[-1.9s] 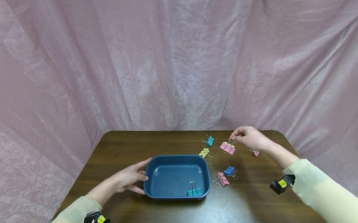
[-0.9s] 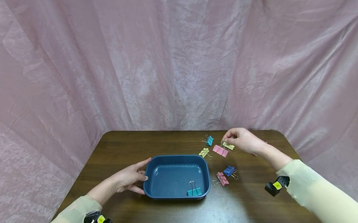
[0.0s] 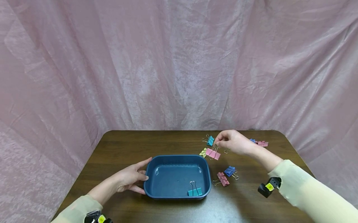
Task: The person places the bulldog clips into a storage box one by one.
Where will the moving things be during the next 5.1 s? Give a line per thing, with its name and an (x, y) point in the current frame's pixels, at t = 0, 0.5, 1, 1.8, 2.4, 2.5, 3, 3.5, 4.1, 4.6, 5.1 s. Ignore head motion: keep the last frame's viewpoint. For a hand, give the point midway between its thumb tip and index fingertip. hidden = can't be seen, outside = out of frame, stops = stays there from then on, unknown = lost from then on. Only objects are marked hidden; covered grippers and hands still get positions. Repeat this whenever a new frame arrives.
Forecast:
pink bulldog clip: (213, 154) (207, 156) (203, 158) (197, 163) (196, 166) (196, 167) (196, 171) stops
right hand: (215, 144) (209, 146) (204, 148) (198, 153) (197, 156) (198, 157) (197, 161) (197, 164) stops

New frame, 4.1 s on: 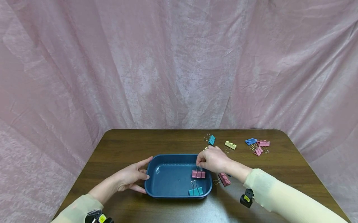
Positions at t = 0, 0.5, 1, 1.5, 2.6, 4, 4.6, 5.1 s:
right hand: (197, 165) (197, 165) (196, 165) (199, 157) (209, 146) (233, 135) (238, 131) (242, 129)

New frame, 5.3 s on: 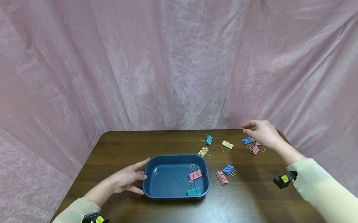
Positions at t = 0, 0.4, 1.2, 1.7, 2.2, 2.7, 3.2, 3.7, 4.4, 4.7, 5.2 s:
pink bulldog clip: (255, 150) (255, 150) (255, 150) (255, 150) (255, 150) (255, 150) (253, 151) (253, 151) (252, 156) (246, 156) (245, 157)
right hand: (240, 128) (243, 129) (246, 133) (250, 134) (252, 139) (251, 141) (249, 142) (250, 147) (245, 148) stops

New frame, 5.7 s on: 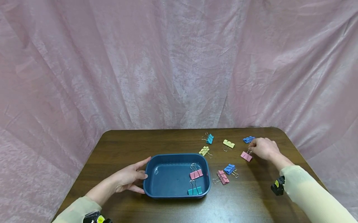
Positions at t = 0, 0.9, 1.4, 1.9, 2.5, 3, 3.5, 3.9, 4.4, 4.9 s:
pink bulldog clip: (247, 156) (245, 157) (245, 157) (245, 155) (244, 152) (245, 149) (244, 148) stops
right hand: (246, 149) (246, 149) (246, 149) (246, 148) (247, 146) (248, 144) (248, 142) (248, 141) stops

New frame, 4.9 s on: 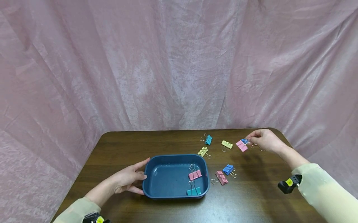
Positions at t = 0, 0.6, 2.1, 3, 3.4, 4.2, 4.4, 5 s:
pink bulldog clip: (242, 146) (238, 145) (224, 145) (211, 147) (208, 147) (195, 152) (193, 154) (188, 163)
right hand: (246, 139) (242, 138) (226, 137) (214, 138) (210, 139) (198, 144) (195, 145) (189, 154)

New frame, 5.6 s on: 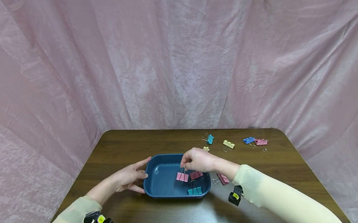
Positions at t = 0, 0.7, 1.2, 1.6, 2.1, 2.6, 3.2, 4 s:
pink bulldog clip: (182, 177) (180, 187) (180, 190) stops
right hand: (181, 167) (178, 177) (178, 180) (179, 183) (179, 180) (180, 170) (189, 153) (201, 140)

